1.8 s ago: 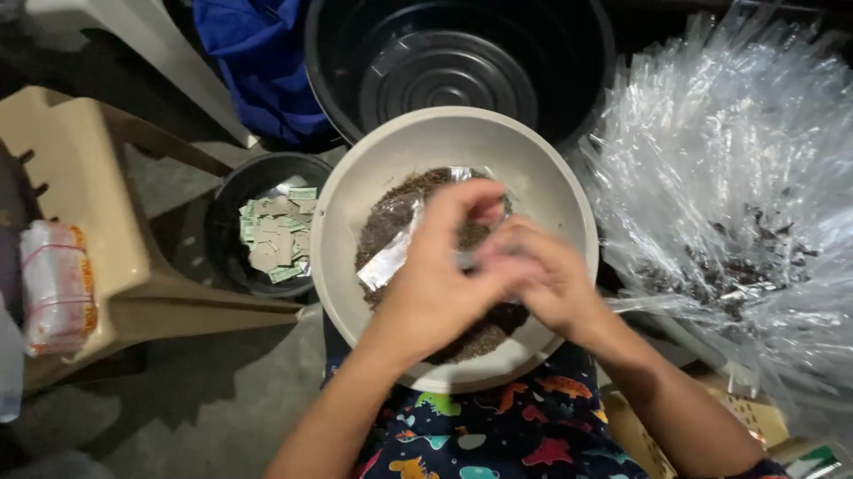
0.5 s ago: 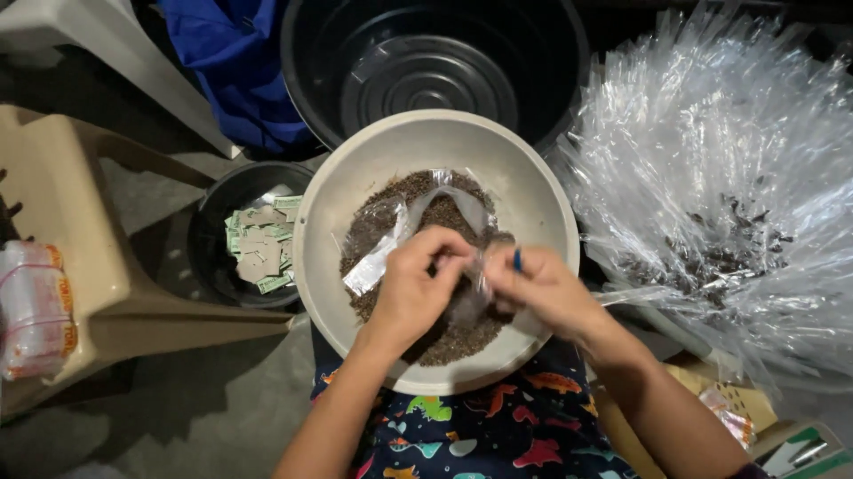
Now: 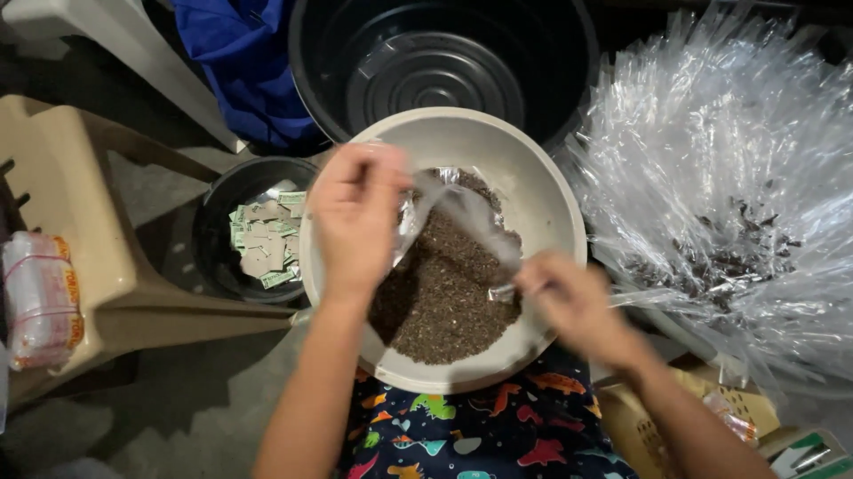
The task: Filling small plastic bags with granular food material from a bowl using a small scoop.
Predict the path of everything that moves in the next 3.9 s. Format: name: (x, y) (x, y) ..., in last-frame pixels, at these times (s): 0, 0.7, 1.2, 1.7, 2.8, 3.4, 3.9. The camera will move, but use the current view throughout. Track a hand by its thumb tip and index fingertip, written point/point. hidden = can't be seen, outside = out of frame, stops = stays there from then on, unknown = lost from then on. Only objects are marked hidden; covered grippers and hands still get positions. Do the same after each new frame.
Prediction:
small blue scoop: (537, 249) (540, 259) (473, 244) (448, 293) hidden (509, 239) (499, 266)
narrow clear plastic bag: hidden (491, 239) (425, 232) (390, 297) (498, 244) (492, 270) (476, 292)
left hand: (391, 151)/(397, 163) (496, 238)/(493, 234) (449, 241)/(463, 227) (429, 263)/(370, 245) (471, 277)/(481, 290) (479, 284)/(495, 278) (459, 265)/(465, 264)
right hand: (520, 287)/(517, 284) (553, 234)/(538, 210) (449, 257)/(428, 215) (444, 281)/(446, 302) (542, 208)/(534, 208) (498, 239)/(494, 252) (477, 273)/(477, 282)

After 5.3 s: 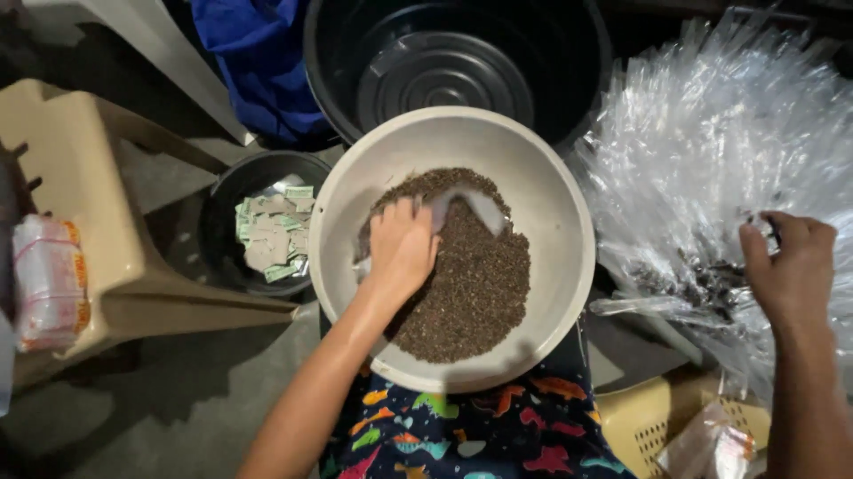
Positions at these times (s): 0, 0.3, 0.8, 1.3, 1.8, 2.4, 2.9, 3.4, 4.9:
small blue scoop: hidden hidden hidden hidden (481, 252) (490, 256) (582, 190) hidden (535, 222)
narrow clear plastic bag: hidden hidden hidden (489, 199) (449, 237) (437, 305) (470, 315) (502, 234) (502, 222)
narrow clear plastic bag: (446, 206) (459, 228) (440, 203) (381, 234) stops
left hand: (432, 235)/(424, 216) (446, 269)/(449, 266) (411, 222)/(412, 188) (482, 209)/(483, 207) (485, 223)/(493, 221) (459, 285)/(432, 270) (497, 270)/(485, 242) (505, 265)/(501, 256) (491, 246)/(508, 243)
right hand: (747, 231)/(769, 211) (518, 274)/(514, 229) (523, 191)/(527, 195) (472, 282)/(474, 282) (484, 243)/(470, 213) (484, 247)/(484, 265) (591, 174)/(562, 179) (518, 231)/(514, 218) (509, 216)/(519, 218)

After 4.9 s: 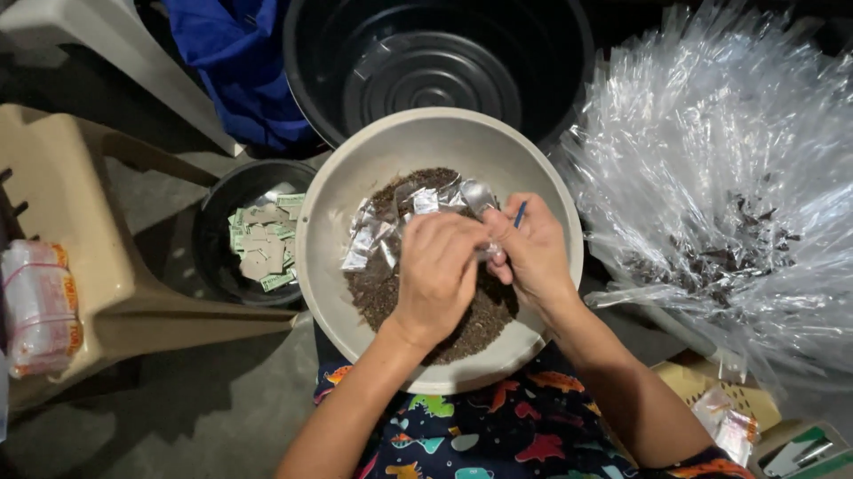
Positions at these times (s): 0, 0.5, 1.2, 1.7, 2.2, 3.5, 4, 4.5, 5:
small blue scoop: (518, 217) (522, 258) (540, 256) (551, 254) (471, 237) (598, 189) (558, 224) (526, 252) (521, 298)
narrow clear plastic bag: (485, 220) (478, 280) (689, 212) hidden hidden hidden hidden hidden hidden
narrow clear plastic bag: hidden hidden (461, 189) (507, 224) (397, 273) (508, 225) (502, 239) (481, 262) (431, 216)
left hand: (474, 244)/(490, 240) (484, 261)/(480, 256) (492, 174)/(487, 151) (526, 212)/(510, 221) (417, 263)/(372, 250) (470, 242)/(476, 249) (490, 256)/(504, 259) (468, 256)/(461, 254) (369, 135)/(370, 138)
right hand: (492, 212)/(503, 214) (494, 255)/(486, 281) (670, 216)/(670, 210) (555, 216)/(535, 211) (464, 246)/(462, 259) (561, 177)/(559, 196) (504, 216)/(494, 232) (494, 250)/(488, 271) (493, 295)/(487, 299)

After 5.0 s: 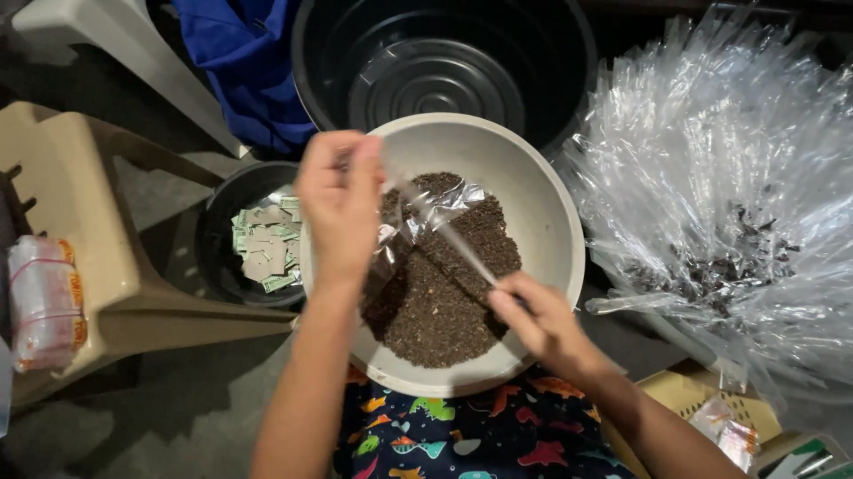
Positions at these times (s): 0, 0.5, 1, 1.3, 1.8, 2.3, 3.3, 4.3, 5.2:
small blue scoop: (521, 303) (510, 266) (496, 221) (472, 236) (503, 228) (482, 272) (504, 220) hidden hidden
narrow clear plastic bag: (433, 220) (747, 223) hidden hidden hidden hidden hidden hidden hidden
narrow clear plastic bag: hidden (419, 209) (477, 227) (414, 266) (480, 279) (466, 235) (473, 240) (444, 184) hidden
left hand: (375, 139)/(375, 141) (449, 218)/(473, 204) (482, 215)/(499, 203) (413, 242)/(385, 230) (490, 295)/(463, 271) (500, 221)/(468, 195) (471, 238)/(479, 236) (447, 139)/(440, 131) (478, 247)/(473, 235)
right hand: (493, 299)/(488, 303) (734, 231)/(751, 214) (471, 231)/(457, 217) (464, 238)/(465, 249) (499, 215)/(489, 224) (452, 276)/(442, 267) (477, 217)/(482, 221) (555, 257)/(557, 254) (454, 247)/(440, 251)

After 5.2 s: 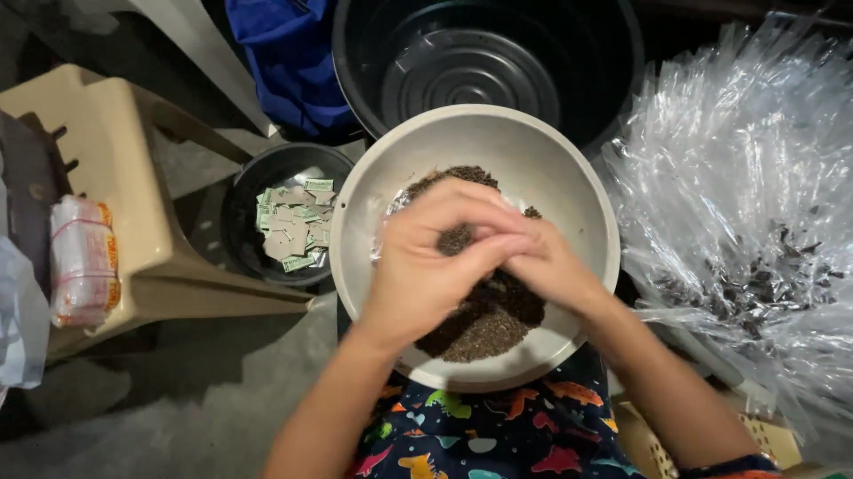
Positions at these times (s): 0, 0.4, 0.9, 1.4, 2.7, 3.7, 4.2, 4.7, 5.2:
small blue scoop: hidden hidden (498, 244) hidden (524, 254) hidden hidden hidden (491, 250)
narrow clear plastic bag: (507, 220) (478, 255) (444, 298) (498, 233) (492, 260) (549, 226) (739, 233) hidden hidden
narrow clear plastic bag: (393, 213) (393, 213) (393, 213) (393, 213) (393, 213) (424, 284) (434, 308) (420, 226) (448, 279)
left hand: (525, 242)/(522, 229) (522, 246)/(533, 233) (482, 276)/(445, 261) (526, 238)/(499, 214) (493, 237)/(498, 231) (451, 183)/(461, 171) (453, 273)/(466, 265) (429, 229)/(424, 216) (495, 214)/(491, 207)
right hand: (486, 241)/(472, 245) (487, 267)/(485, 289) (487, 236)/(483, 256) (555, 216)/(544, 223) (502, 256)/(498, 257) (623, 258)/(618, 262) (739, 229)/(733, 217) (491, 232)/(494, 233) (485, 248)/(474, 237)

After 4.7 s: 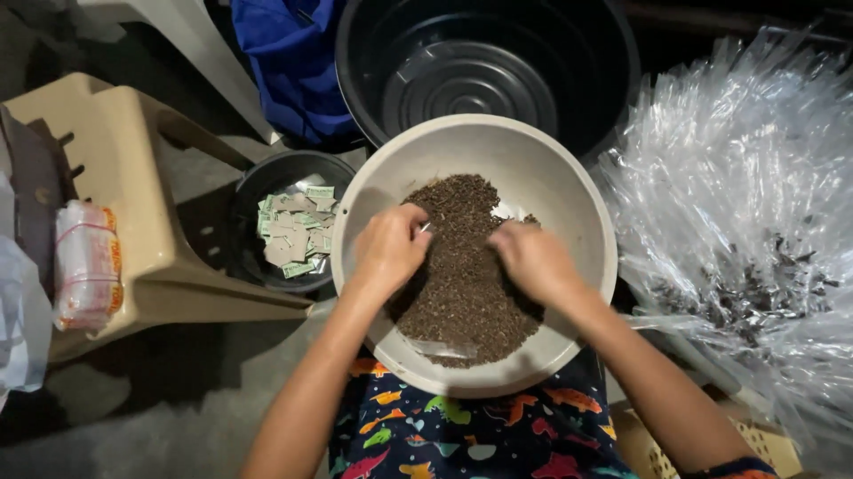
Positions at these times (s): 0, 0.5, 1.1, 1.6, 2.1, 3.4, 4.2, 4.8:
small blue scoop: hidden (491, 257) (511, 228) (506, 238) (552, 227) (542, 235) (535, 330) (490, 310)
narrow clear plastic bag: (421, 233) (448, 284) (481, 262) (453, 303) (489, 308) (524, 253) (458, 250) (836, 258)
left hand: (430, 236)/(425, 222) (495, 222)/(491, 214) (505, 265)/(495, 255) (494, 271)/(462, 260) (531, 272)/(501, 247) (500, 262)/(518, 261) (401, 177)/(403, 189) (418, 272)/(418, 261)
right hand: (491, 239)/(494, 241) (485, 255)/(474, 243) (491, 245)/(483, 240) (507, 217)/(501, 232) (546, 219)/(527, 227) (518, 229)/(531, 231) (499, 318)/(500, 324) (791, 255)/(835, 243)

